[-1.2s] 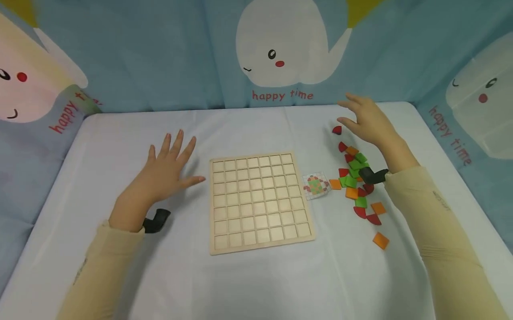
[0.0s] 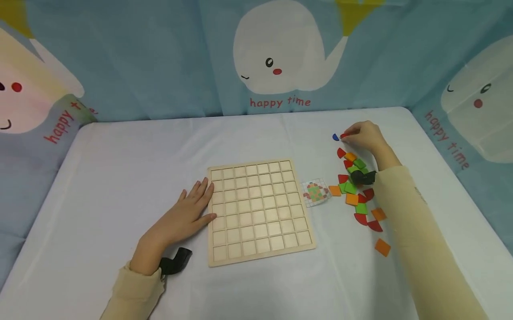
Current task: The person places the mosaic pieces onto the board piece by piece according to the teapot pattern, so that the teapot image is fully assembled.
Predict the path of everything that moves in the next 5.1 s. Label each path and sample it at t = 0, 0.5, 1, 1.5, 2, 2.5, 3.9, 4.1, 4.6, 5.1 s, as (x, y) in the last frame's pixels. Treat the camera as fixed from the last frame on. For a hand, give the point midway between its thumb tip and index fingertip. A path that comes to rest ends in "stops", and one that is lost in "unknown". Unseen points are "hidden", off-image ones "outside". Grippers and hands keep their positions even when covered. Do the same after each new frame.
blue semicircle tile: (335, 137) (335, 138) (334, 137) (334, 136) (334, 131) (313, 133) (256, 167) (254, 169) stops
right hand: (340, 136) (336, 134) (332, 138) (332, 136) (333, 126) (311, 130) (252, 165) (249, 167) stops

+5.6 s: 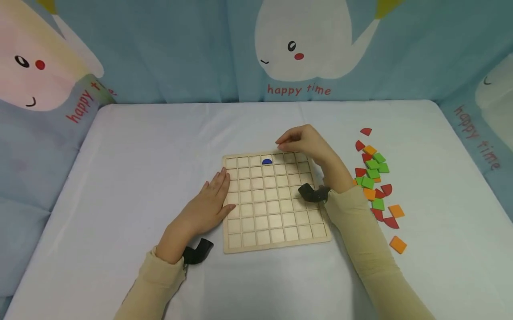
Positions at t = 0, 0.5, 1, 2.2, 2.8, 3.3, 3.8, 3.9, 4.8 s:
red quarter-circle tile: (359, 145) (359, 145) (359, 145) (359, 145) (360, 145) (359, 145) (362, 144) (361, 141) (313, 140)
right hand: (274, 145) (305, 133) (342, 136) (361, 140) (357, 145) (355, 145) (359, 142) (359, 139) (314, 138)

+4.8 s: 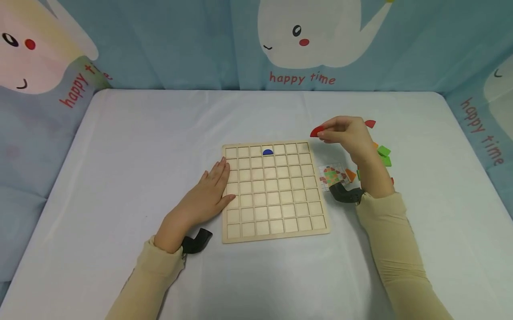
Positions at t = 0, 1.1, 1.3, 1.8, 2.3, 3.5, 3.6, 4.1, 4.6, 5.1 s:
red quarter-circle tile: (317, 132) (272, 147) (266, 150) (260, 158) (258, 162) stops
right hand: (317, 130) (270, 148) (265, 149) (257, 155) (254, 158) (255, 159) (255, 159) (272, 148) (310, 146) (343, 141)

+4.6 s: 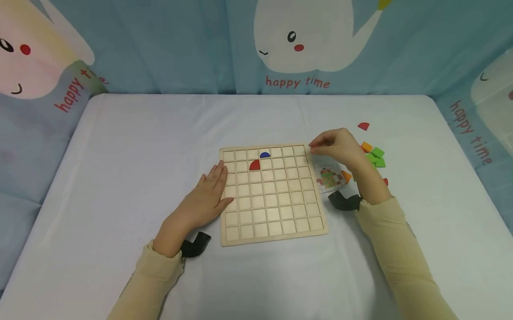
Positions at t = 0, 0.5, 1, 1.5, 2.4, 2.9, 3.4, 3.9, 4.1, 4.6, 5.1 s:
orange square tile: (366, 147) (366, 147) (366, 147) (366, 147) (367, 147) (367, 147) (368, 148) (371, 146) (373, 142) (372, 138) (361, 134)
right hand: (306, 148) (338, 143) (359, 141) (372, 140) (368, 144) (367, 145) (367, 147) (369, 146) (370, 142) (369, 137) (358, 134)

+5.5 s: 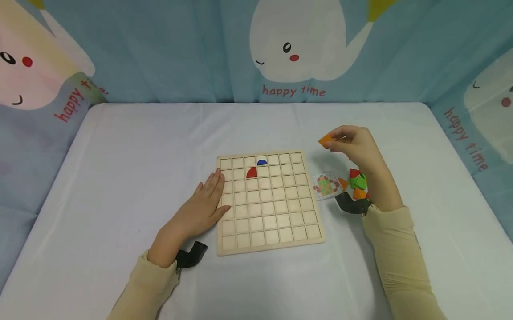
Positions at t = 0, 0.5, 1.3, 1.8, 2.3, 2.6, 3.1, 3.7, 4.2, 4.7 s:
orange square tile: (325, 141) (294, 147) (266, 167) stops
right hand: (323, 141) (292, 147) (261, 165) (260, 166) (262, 166) (271, 163) (313, 155) (346, 154) (356, 151) (352, 156)

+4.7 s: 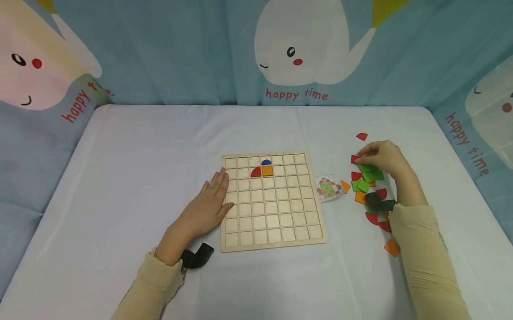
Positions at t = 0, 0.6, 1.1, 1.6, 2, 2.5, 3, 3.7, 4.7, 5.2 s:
red quarter-circle tile: (355, 159) (355, 159) (353, 162) (343, 156) (333, 153) (311, 153) (300, 158) (283, 166) (279, 171) (279, 172)
right hand: (354, 159) (354, 160) (353, 164) (342, 158) (328, 154) (307, 153) (298, 157) (280, 163) (273, 167) (272, 168)

